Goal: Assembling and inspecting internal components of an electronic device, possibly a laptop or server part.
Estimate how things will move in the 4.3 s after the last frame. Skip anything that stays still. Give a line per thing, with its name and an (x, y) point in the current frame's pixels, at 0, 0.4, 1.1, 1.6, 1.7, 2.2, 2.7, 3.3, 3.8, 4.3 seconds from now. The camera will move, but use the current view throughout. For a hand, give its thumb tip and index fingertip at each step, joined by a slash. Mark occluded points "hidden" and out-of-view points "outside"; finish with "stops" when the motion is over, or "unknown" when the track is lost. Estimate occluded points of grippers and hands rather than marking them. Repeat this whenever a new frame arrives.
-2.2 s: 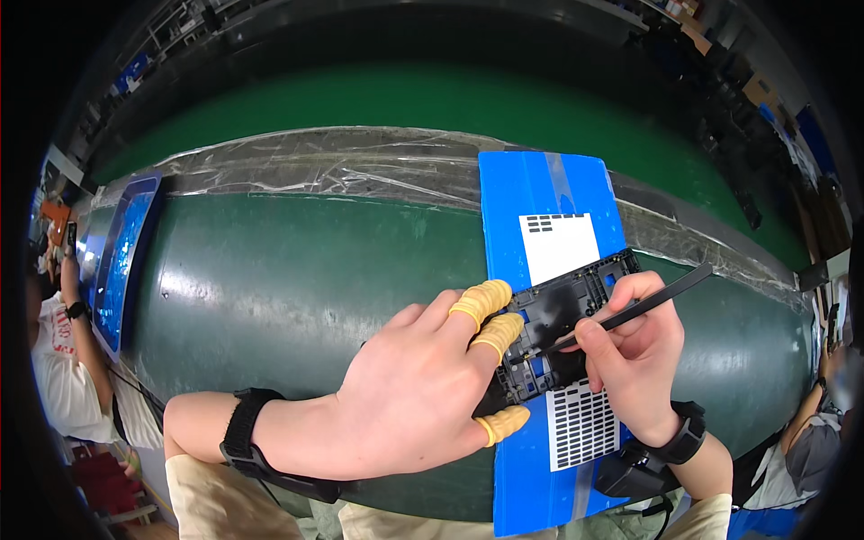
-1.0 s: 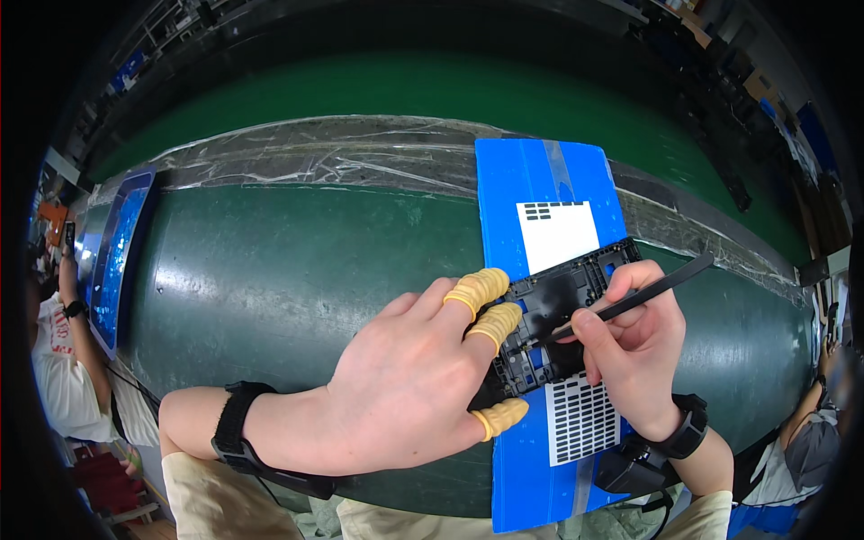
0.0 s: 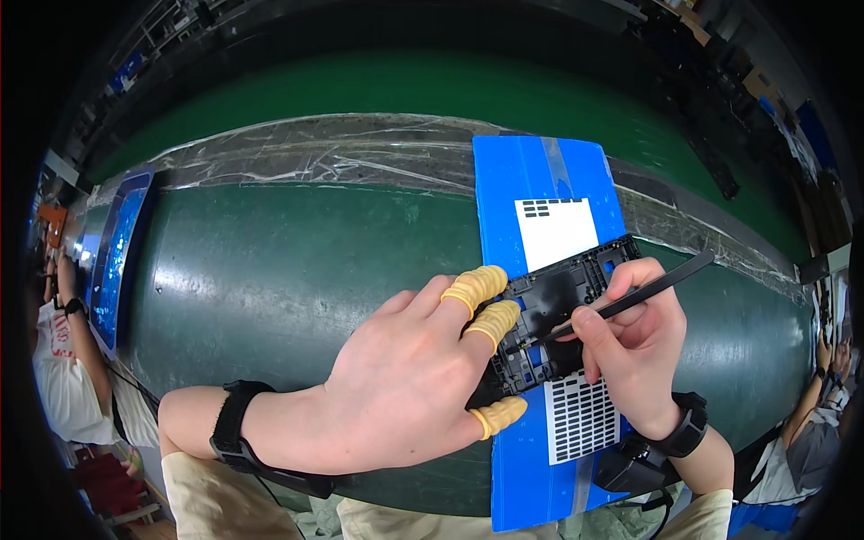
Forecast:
black tweezers: (628, 300) (629, 302) (637, 288) (671, 294) (703, 298) (704, 283) (701, 287) (706, 311) (688, 304) (687, 323)
black plastic device frame: hidden hidden (532, 341) outside hidden hidden (94, 449) (130, 140) (152, 64) (152, 64)
black plastic device frame: (713, 163) (713, 163) (713, 163) (713, 163) (713, 163) (713, 163) (713, 163) (713, 163) (713, 163) (594, 84)
right hand: (581, 314)/(612, 288) (580, 317)/(611, 291) (598, 293)/(625, 268) (694, 278)/(692, 260) (709, 284)/(710, 269) (718, 272)/(695, 268) (718, 282)/(701, 276) (725, 303)/(710, 305) (710, 300)/(708, 294) (700, 311)/(699, 302)

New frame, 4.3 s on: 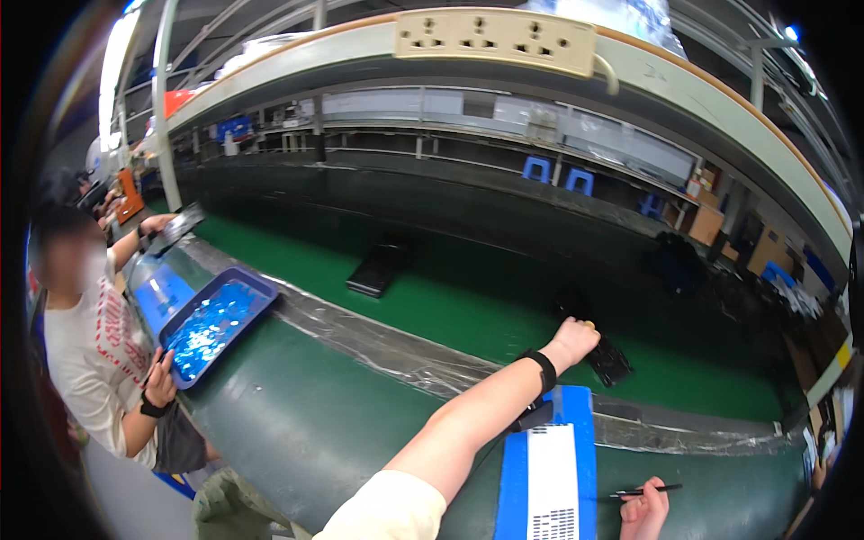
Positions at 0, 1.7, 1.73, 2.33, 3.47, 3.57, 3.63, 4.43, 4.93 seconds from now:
black tweezers: (643, 491) (626, 489) (625, 489) (587, 499) (525, 468) stops
black plastic device frame: (595, 347) (475, 515) (475, 516) (460, 520) (442, 503) stops
left hand: (581, 347)/(585, 343) (419, 539)/(430, 499) outside/(430, 499) (424, 537)/(435, 499) stops
right hand: (653, 482)/(653, 477) (606, 490)/(617, 486) (606, 490)/(616, 486) (575, 500)/(589, 489) (490, 485)/(508, 471) stops

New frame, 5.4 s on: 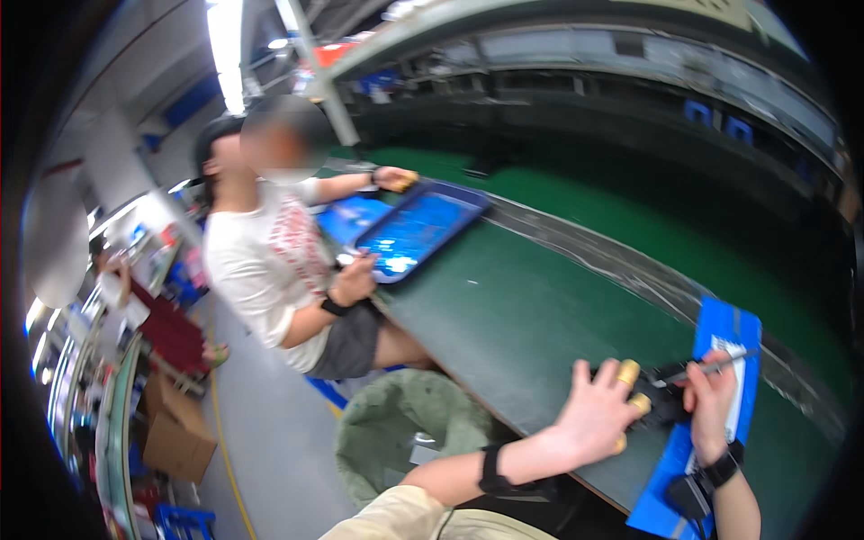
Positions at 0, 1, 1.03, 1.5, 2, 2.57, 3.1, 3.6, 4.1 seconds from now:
black tweezers: (713, 364) (759, 418) (759, 419) (756, 423) (753, 427) (753, 433) (758, 408) stops
black plastic device frame: (651, 394) (579, 322) (581, 329) (581, 370) (598, 306) (655, 204) stops
left hand: (614, 433)/(637, 403) (640, 281)/(607, 167) (641, 292)/(617, 188) (637, 364)/(631, 284) (561, 352)/(542, 276) (616, 280)/(607, 239) (657, 393)/(667, 348) (658, 400)/(680, 377) (652, 402)/(678, 382)
right hand: (693, 364)/(706, 358) (762, 409)/(760, 407) (760, 410)/(760, 407) (754, 416)/(755, 412) (757, 419)/(760, 417) (757, 425)/(762, 425) (757, 399)/(759, 401) (749, 411)/(756, 412) (747, 413)/(755, 411)

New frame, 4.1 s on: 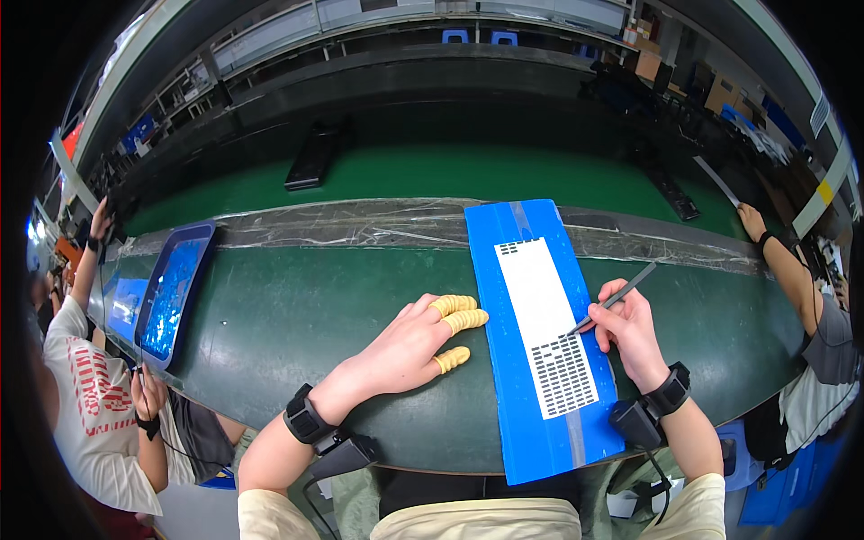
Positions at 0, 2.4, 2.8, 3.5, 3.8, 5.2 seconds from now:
black plastic device frame: (664, 184) hidden hidden hidden hidden (563, 149)
left hand: (463, 353)/(482, 317) (452, 281)/(453, 264) (405, 256)/(411, 283) (406, 256)/(419, 282) (423, 257)/(445, 260) (521, 174)/(543, 162)
right hand: (594, 306)/(605, 298) (611, 292)/(612, 289) (613, 289)/(616, 286) (615, 289)/(617, 288) (617, 289)/(619, 289) (596, 313)/(608, 307)

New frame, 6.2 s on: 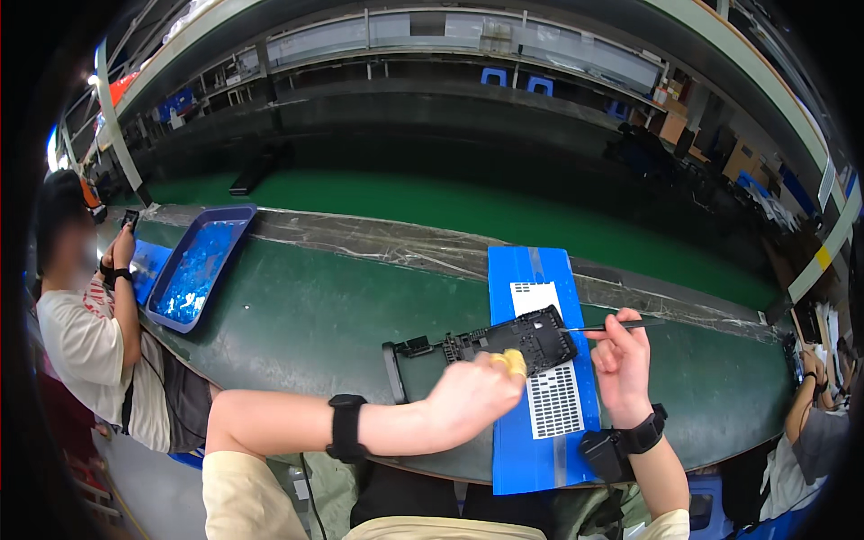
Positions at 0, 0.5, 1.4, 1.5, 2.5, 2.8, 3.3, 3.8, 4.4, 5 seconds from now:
black tweezers: (602, 327) (543, 321) (531, 319) (532, 320) (532, 320) (532, 320) (532, 320) (533, 320) (536, 314) (619, 330)
left hand: (502, 393)/(504, 365) (470, 395)/(452, 340) (470, 403)/(458, 340) (470, 403)/(458, 341) (472, 400)/(459, 343) (472, 403)/(458, 340) (472, 402)/(458, 339) (472, 402)/(458, 341) (469, 396)/(473, 348) (456, 389)/(466, 324)
right hand: (615, 316)/(620, 314) (511, 340)/(525, 326) (514, 330)/(526, 313) (513, 332)/(525, 313) (513, 333)/(525, 315) (513, 334)/(525, 315) (513, 333)/(525, 315) (512, 335)/(525, 317) (509, 331)/(521, 312) (602, 330)/(611, 321)

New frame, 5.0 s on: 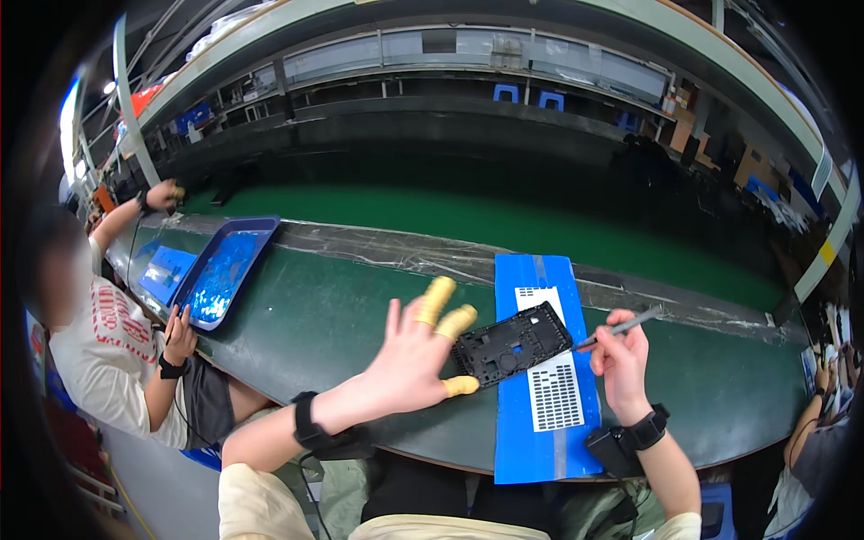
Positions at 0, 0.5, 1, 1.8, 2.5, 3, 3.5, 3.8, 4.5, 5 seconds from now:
black tweezers: (618, 328) (612, 338) (606, 346) (599, 351) (610, 349) stops
black plastic device frame: (482, 356) (370, 298) (358, 336) (400, 188) stops
left hand: (465, 382)/(473, 321) (370, 299)/(289, 214) (405, 330)/(374, 252) (420, 233)/(385, 202) (332, 242)/(343, 242) (300, 243)/(306, 263) (295, 243)/(299, 270) (289, 245)/(298, 269) (312, 248)/(309, 248) (318, 255)/(314, 250)
right hand: (601, 328)/(611, 319) (612, 330)/(611, 327) (608, 337)/(609, 335) (595, 345)/(601, 341) (616, 341)/(613, 341) (620, 333)/(615, 339) (620, 338)/(614, 338) (614, 338)/(610, 340) (620, 334)/(614, 343) (619, 336)/(616, 347)

